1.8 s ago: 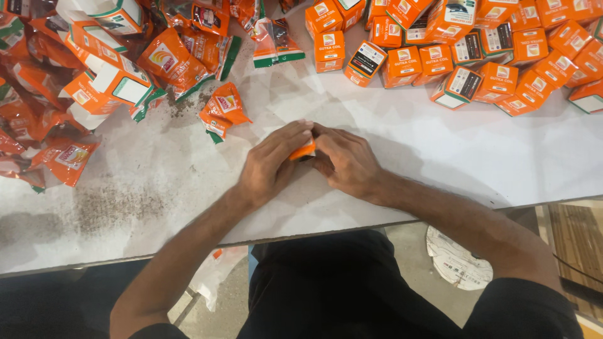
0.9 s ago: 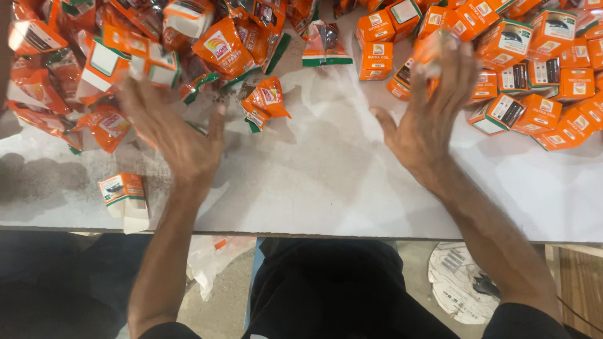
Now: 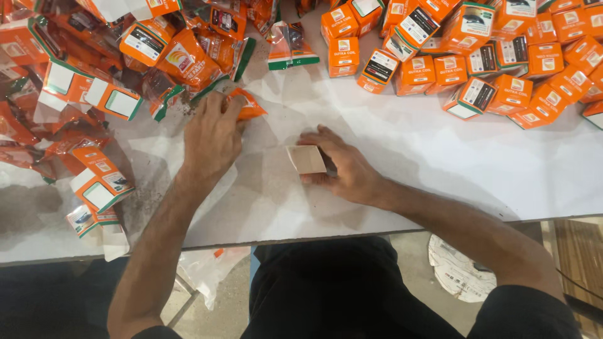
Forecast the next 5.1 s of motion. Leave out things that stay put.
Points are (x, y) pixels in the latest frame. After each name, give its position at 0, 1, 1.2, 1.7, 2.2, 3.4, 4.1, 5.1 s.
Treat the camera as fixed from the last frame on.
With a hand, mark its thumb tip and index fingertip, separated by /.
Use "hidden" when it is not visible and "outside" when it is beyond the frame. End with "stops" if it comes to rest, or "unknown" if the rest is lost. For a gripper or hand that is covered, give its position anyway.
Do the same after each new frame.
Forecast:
small orange carton: (309, 162) (308, 155) (307, 153) (308, 153) (311, 154) (374, 29) stops
orange plastic pouch with green edge: (243, 105) (304, 154) (307, 153) (306, 155) hidden hidden hidden hidden
small orange carton: hidden hidden hidden hidden hidden (196, 73) (318, 143) (315, 144)
orange plastic pouch with green edge: (291, 46) (291, 46) (291, 46) (291, 46) (291, 46) (291, 46) (288, 99) (314, 141)
left hand: (245, 126)/(243, 100) (306, 155)/(298, 138) (303, 147)/(298, 145) (288, 150)/(304, 141) (314, 162)/(315, 138) (193, 32)/(188, 20) (280, 107)/(286, 86) (317, 142)/(311, 131)
right hand: (305, 181)/(305, 139) (309, 178)/(313, 145) (311, 179)/(322, 136) (313, 175)/(312, 151) (318, 176)/(323, 157) (314, 133)/(341, 80) (318, 166)/(323, 129) (320, 165)/(328, 126)

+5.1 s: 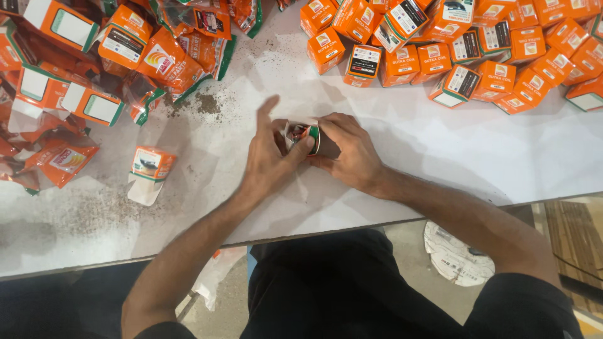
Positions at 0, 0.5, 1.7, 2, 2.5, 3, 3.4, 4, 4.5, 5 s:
small orange carton: (303, 139) (300, 137) (304, 140) (390, 63) (368, 117) stops
small orange carton: (151, 169) (151, 169) (151, 169) (83, 216) (245, 127) (270, 151) (289, 153) (292, 151) (284, 151) (285, 150)
orange plastic pouch with green edge: (141, 97) (141, 97) (141, 97) (141, 97) (141, 97) (155, 100) (226, 149) (297, 155) (293, 147) hidden
left hand: (305, 137)/(298, 126) (289, 142)/(305, 129) (297, 170)/(294, 147) (157, 175)/(136, 159) (279, 149)/(270, 124) (177, 99)/(146, 71) (231, 165)/(230, 138) (297, 162)/(287, 143) (289, 139)/(279, 129) (287, 145)/(294, 131)
right hand: (310, 160)/(315, 121) (308, 160)/(306, 135) (318, 151)/(315, 117) (314, 138)/(326, 91) (290, 167)/(281, 117) (297, 167)/(295, 125) (302, 173)/(299, 137) (305, 173)/(302, 136) (301, 168)/(304, 129) (302, 163)/(298, 143)

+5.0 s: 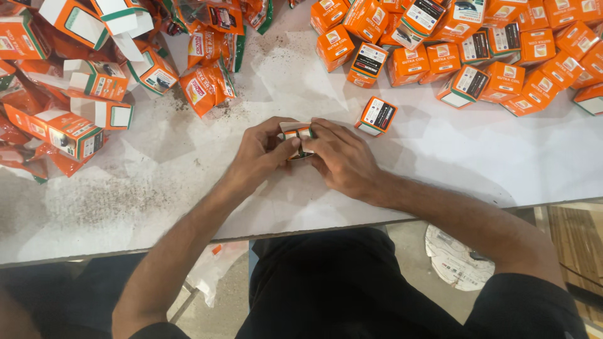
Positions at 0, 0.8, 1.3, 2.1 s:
small orange carton: (298, 141) (302, 145) (311, 147) hidden
left hand: (294, 142)/(301, 128) (301, 170)/(299, 155) (280, 160)/(279, 140) (259, 127)/(248, 91)
right hand: (308, 160)/(305, 140) (310, 163)/(312, 127) (322, 159)/(324, 123) (300, 155)/(302, 110)

